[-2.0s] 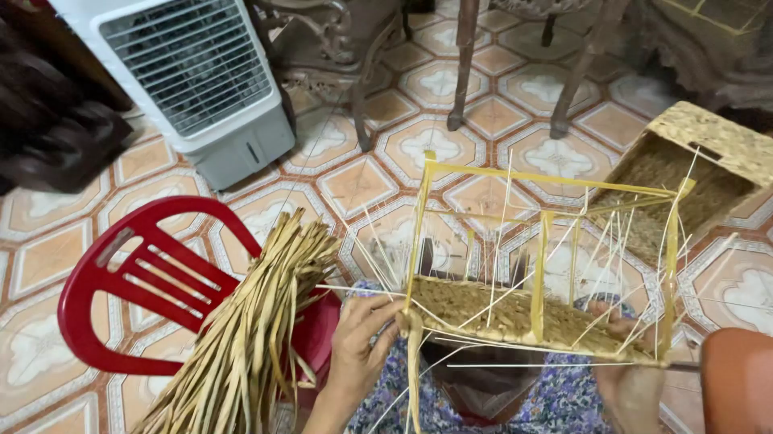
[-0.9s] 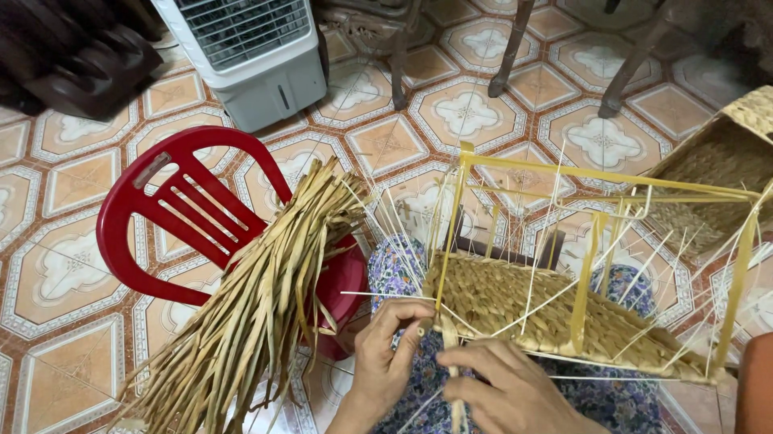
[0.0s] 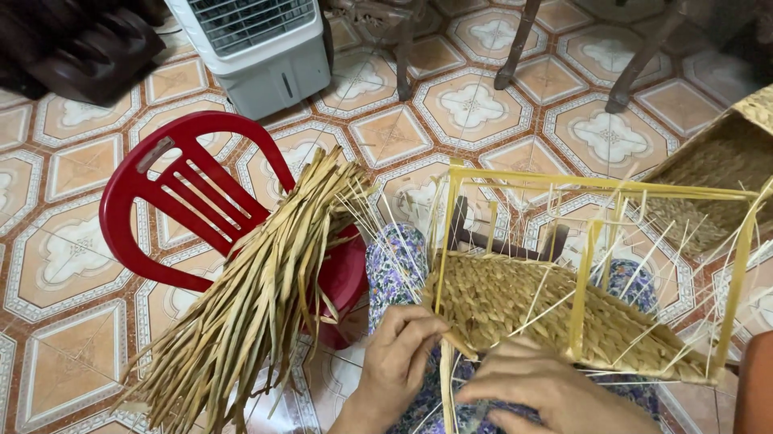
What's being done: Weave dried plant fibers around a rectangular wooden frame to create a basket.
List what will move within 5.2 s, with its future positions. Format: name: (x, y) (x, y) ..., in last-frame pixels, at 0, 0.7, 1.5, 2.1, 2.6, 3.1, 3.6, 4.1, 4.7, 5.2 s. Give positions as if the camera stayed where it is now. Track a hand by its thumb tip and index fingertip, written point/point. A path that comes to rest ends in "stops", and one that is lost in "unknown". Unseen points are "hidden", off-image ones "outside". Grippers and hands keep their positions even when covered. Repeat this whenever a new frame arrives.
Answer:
partly woven rectangular basket frame: (568, 295) (557, 282) (554, 274) (559, 262) (560, 259) (576, 252) (576, 252) (575, 248) (571, 237) (585, 237)
single dried fiber strand: hidden hidden hidden hidden (289, 225) (339, 169) (581, 325) (565, 297) (548, 267) (483, 279)
left hand: (441, 334)/(443, 324) (406, 292)/(414, 279) (348, 298)/(345, 265) (340, 251)/(334, 248) (284, 238)/(290, 241) (315, 250)/(321, 240) (370, 276)/(380, 265) (455, 297)/(460, 274) (446, 296)/(439, 274) (436, 284)/(437, 248)
right hand: (486, 420)/(464, 400) (486, 345)/(483, 339) (484, 335)/(485, 332) (496, 315)/(491, 304) (492, 315)/(484, 307) (492, 257)/(484, 227) (736, 190)/(712, 207) unknown

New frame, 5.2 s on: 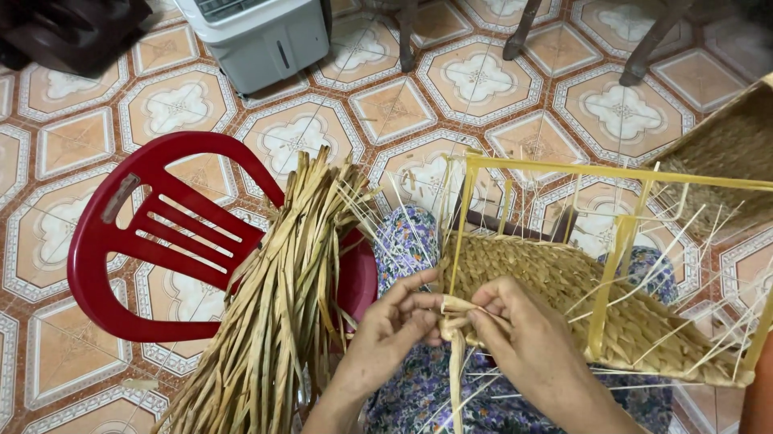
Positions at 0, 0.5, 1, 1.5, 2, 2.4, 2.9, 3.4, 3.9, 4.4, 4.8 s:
partly woven rectangular basket frame: (586, 287) (577, 286) (577, 286) (577, 286) (577, 286) (585, 280) (586, 287) (582, 286) (596, 304) (591, 294) (585, 295)
single dried fiber strand: (481, 312) (653, 277) (607, 388) (617, 321) (744, 239) (529, 255) (518, 258) (464, 322) (515, 365) (541, 383) (613, 392)
left hand: (434, 317)/(435, 276) (466, 309)/(468, 265) (456, 416)/(482, 386) (575, 402)/(612, 387) (427, 308)/(431, 301) (463, 324)/(447, 315) (436, 284)/(443, 277) (397, 313)/(405, 301) (453, 343)/(457, 300) (468, 334)/(465, 329) (458, 327)/(457, 323)
right hand: (472, 315)/(477, 308) (671, 218)/(642, 203) (762, 198)/(710, 189) unknown

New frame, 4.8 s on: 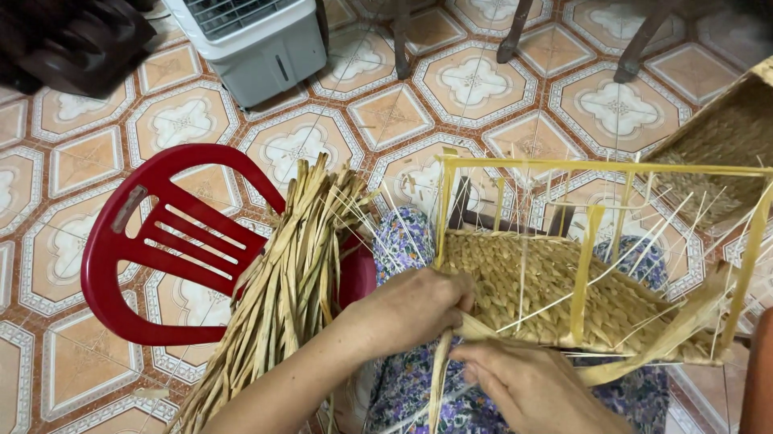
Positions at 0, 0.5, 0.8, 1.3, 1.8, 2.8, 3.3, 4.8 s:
single dried fiber strand: (604, 374) (584, 375) (584, 376) (580, 377) (590, 381) (597, 381) (588, 382) (434, 410)
left hand: (454, 317)/(453, 313) (461, 324)/(470, 315) (464, 326)/(474, 320) (464, 327)/(479, 322) (470, 333)/(480, 326) (468, 329)/(481, 331) (471, 339)/(476, 339) (454, 323)/(457, 330)
right hand: (470, 374)/(457, 356) (446, 388)/(458, 381) (449, 383)/(450, 366) (434, 400)/(424, 404) outside unknown

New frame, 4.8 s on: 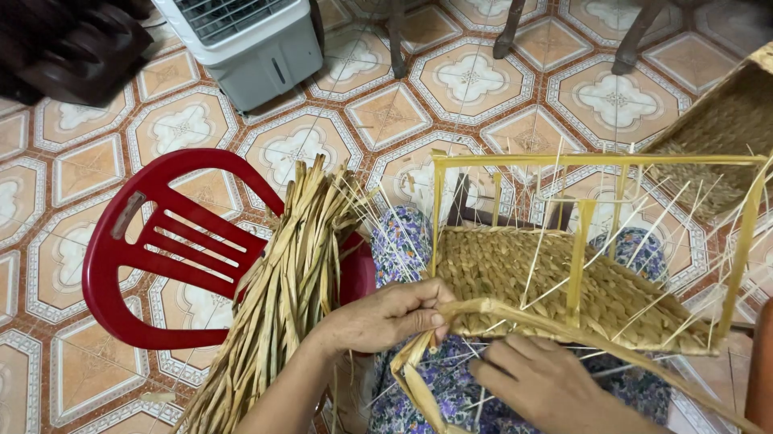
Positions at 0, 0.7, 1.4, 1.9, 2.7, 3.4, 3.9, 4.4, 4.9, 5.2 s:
single dried fiber strand: (429, 404) (484, 388) (501, 397) (507, 391) (577, 347) (603, 260) (530, 164) (540, 348) (534, 346) (606, 355)
left hand: (447, 317)/(451, 324) (464, 317)/(464, 314) (476, 327)/(476, 329) (466, 312)/(476, 314) (487, 337)/(495, 315) (475, 328)/(468, 326) (467, 299)/(469, 307) (494, 339)/(500, 325) (475, 319)/(479, 320) (498, 337)/(477, 306)
right hand: (493, 389)/(481, 368) (656, 380)/(609, 384) (551, 246)/(531, 221) (531, 370)/(526, 348) (672, 358)/(647, 335) (530, 348)/(525, 349) (541, 315)/(519, 316) (517, 370)/(535, 330) (551, 376)/(528, 345) (537, 406)/(539, 371)

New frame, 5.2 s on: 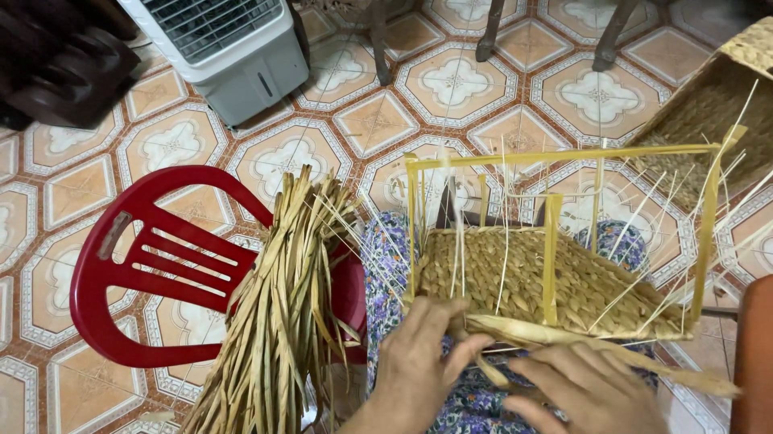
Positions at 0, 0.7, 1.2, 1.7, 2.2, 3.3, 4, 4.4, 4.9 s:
single dried fiber strand: (580, 344) (545, 345) (546, 388) (531, 368) (550, 409) (512, 413) (499, 422) (505, 426) (514, 422)
left hand: (478, 334)/(456, 305) (486, 328)/(481, 335) (471, 333)/(470, 336) (485, 322)/(490, 322) (478, 332)/(475, 339) (483, 340)/(480, 344) (480, 337)/(476, 342) (480, 348)/(478, 349) (478, 340)/(479, 340)
right hand: (525, 400)/(525, 365) (570, 348)/(558, 321) (541, 309)/(528, 305) (594, 326)/(562, 336) (554, 316)/(530, 290) (524, 391)/(521, 361) (481, 373)/(466, 371) (513, 377)/(507, 372) (499, 333)/(500, 292)

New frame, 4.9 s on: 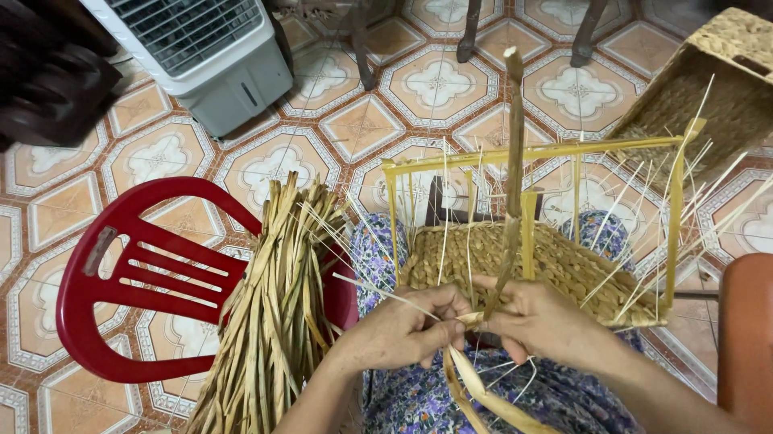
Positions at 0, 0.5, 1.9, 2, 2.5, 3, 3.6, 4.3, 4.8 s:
single dried fiber strand: (498, 404) (519, 378) (527, 376) (531, 378) (543, 378) (531, 366) (507, 357) (599, 290) (611, 308)
left hand: (460, 327)/(461, 327) (463, 303)/(464, 312) (461, 329)/(475, 306) (474, 320)/(485, 298) (482, 317)/(488, 326) (480, 313)/(491, 313) (474, 313)/(473, 309) (484, 328)/(480, 321) (482, 333)/(467, 320)
right hand: (482, 320)/(483, 280) (538, 349)/(521, 338) (513, 314)/(503, 298) (511, 321)/(503, 303) (506, 331)/(506, 295) (541, 344)/(543, 335) (499, 383)/(505, 346) (547, 365)/(526, 328) (492, 333)/(479, 322)

